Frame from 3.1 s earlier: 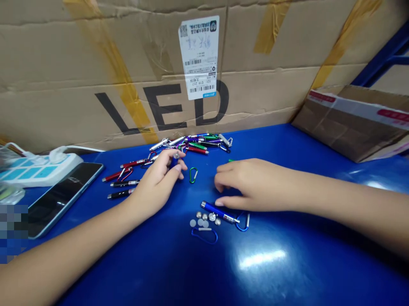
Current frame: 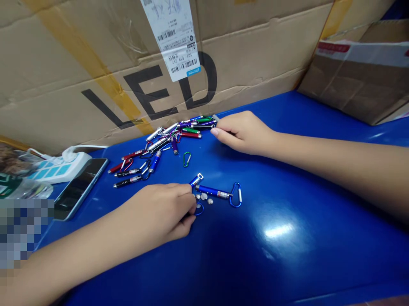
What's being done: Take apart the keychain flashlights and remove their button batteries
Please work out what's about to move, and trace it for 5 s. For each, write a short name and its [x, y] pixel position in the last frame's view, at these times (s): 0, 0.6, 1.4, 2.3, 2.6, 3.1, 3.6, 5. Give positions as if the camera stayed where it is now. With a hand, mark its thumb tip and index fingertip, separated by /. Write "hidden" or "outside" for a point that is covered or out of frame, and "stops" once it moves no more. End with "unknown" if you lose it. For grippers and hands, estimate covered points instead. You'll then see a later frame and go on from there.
blue keychain flashlight: [193, 184] [193, 184] [193, 184] [195, 183] [193, 182] [190, 161] [198, 150] [189, 167]
blue carabiner clip: [197, 209] [202, 139] [205, 150] [205, 160] [204, 165] [205, 156] [204, 147] [204, 166]
left hand: [188, 213]/[189, 218] [199, 147]/[195, 150] [207, 149]/[203, 151] [202, 176]/[186, 180] [197, 183]/[192, 184] [200, 161]/[195, 170] [202, 147]/[204, 160] [193, 166]/[190, 171]
right hand: [212, 131]/[226, 140] [206, 151]/[209, 148] [206, 150]/[210, 151] [207, 160]/[213, 155] [208, 165]/[211, 159] [210, 157]/[212, 152] [210, 147]/[214, 145] [209, 165]/[214, 159]

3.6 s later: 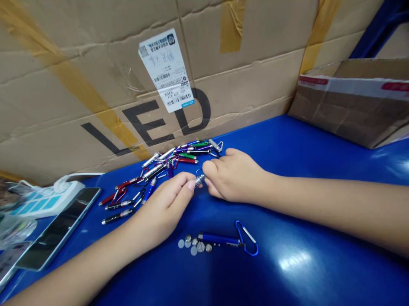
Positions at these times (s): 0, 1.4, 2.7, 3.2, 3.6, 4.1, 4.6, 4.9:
blue keychain flashlight: [194, 183] [185, 199] hidden hidden [188, 205] stops
blue carabiner clip: [201, 175] [201, 195] [201, 201] stops
silver button battery: hidden hidden hidden [189, 238] [189, 238] [189, 238] [189, 238] [194, 232]
left hand: [197, 180]/[200, 193] [189, 199]/[186, 203] [194, 245]/[196, 245] [189, 200]/[188, 199] [193, 195]/[194, 198] [186, 234]/[189, 228] [188, 235]/[200, 234] [188, 230]/[190, 240]
right hand: [206, 177]/[211, 173] [206, 196]/[212, 187] [207, 198]/[200, 194] stops

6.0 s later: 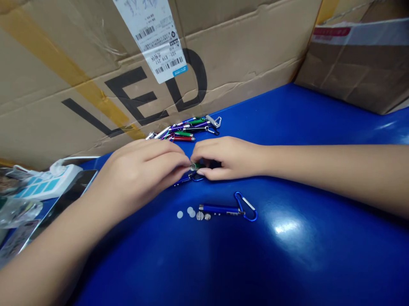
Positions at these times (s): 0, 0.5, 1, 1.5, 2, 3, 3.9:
silver button battery: [208, 217] [208, 217] [209, 217] [208, 213] [195, 165] hidden hidden
left hand: [184, 170]/[188, 166] [187, 177]/[190, 173] [205, 206]/[200, 219] [203, 208]/[206, 214] [185, 170]/[190, 165] [190, 207]/[193, 214] [187, 146]/[188, 160]
right hand: [201, 170]/[196, 170] [202, 170]/[194, 169] [202, 170]/[194, 168] [201, 171]/[195, 168] [202, 170]/[195, 168] [201, 172]/[195, 167] [200, 161]/[191, 158]

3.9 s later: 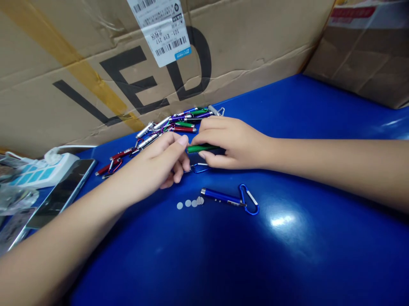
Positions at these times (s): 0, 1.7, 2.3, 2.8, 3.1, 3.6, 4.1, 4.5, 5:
green keychain flashlight: [200, 149] [196, 148] [196, 150] [196, 151] [196, 152] [196, 159] [197, 165] [197, 163] [197, 161]
silver button battery: hidden hidden hidden hidden hidden [181, 186] [181, 186] [181, 186] [184, 176]
left hand: [189, 134]/[189, 150] [188, 193]/[181, 199] [190, 206]/[198, 204] [195, 204]/[196, 208] [192, 200]/[193, 208] [189, 171]/[184, 176] [192, 164]/[188, 165] [174, 184]/[174, 182] [181, 181]/[181, 182]
right hand: [202, 151]/[193, 148] [197, 156]/[192, 151] [198, 158]/[193, 153] [199, 158]/[193, 154] [198, 159]/[193, 155] [198, 164]/[192, 161] [199, 170]/[191, 167] stops

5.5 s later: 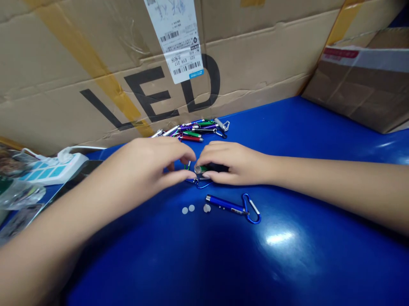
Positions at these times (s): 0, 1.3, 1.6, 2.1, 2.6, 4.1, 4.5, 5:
green keychain flashlight: [204, 168] [205, 151] [201, 151] [199, 155] [201, 153] [203, 152] [204, 160] [204, 158]
left hand: [193, 172]/[191, 165] [196, 154]/[195, 146] [196, 155]/[196, 148] [191, 162]/[195, 157] [196, 152]/[194, 162] [195, 150]/[189, 168] [199, 161]/[186, 173] [195, 156]/[188, 173]
right hand: [205, 175]/[197, 172] [206, 158]/[196, 154] [206, 157]/[190, 151] [200, 153]/[201, 158] [206, 154]/[202, 153] [203, 158]/[215, 153] [206, 162]/[211, 157] [200, 162]/[217, 169]

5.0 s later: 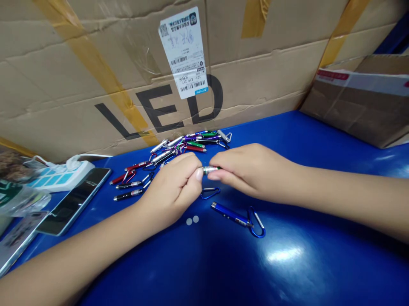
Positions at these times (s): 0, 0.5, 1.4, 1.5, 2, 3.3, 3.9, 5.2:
green keychain flashlight: [211, 170] [207, 170] [212, 160] [213, 159] [210, 165] [211, 163] [210, 163] [216, 154]
green carabiner clip: hidden hidden [196, 169] [196, 165] [199, 159] [200, 155] [201, 156] [206, 164]
left hand: [202, 168]/[195, 184] [202, 171]/[198, 184] [194, 173]/[192, 174] [196, 169]/[192, 171] [202, 167]/[204, 154] [198, 163]/[203, 146] [197, 163]/[204, 155] [200, 169]/[193, 168]
right hand: [207, 174]/[222, 181] [203, 170]/[214, 184] [209, 157]/[214, 172] [209, 157]/[214, 171] [208, 165]/[217, 174] [209, 165]/[219, 171] [208, 165]/[219, 172] [208, 159]/[217, 166]

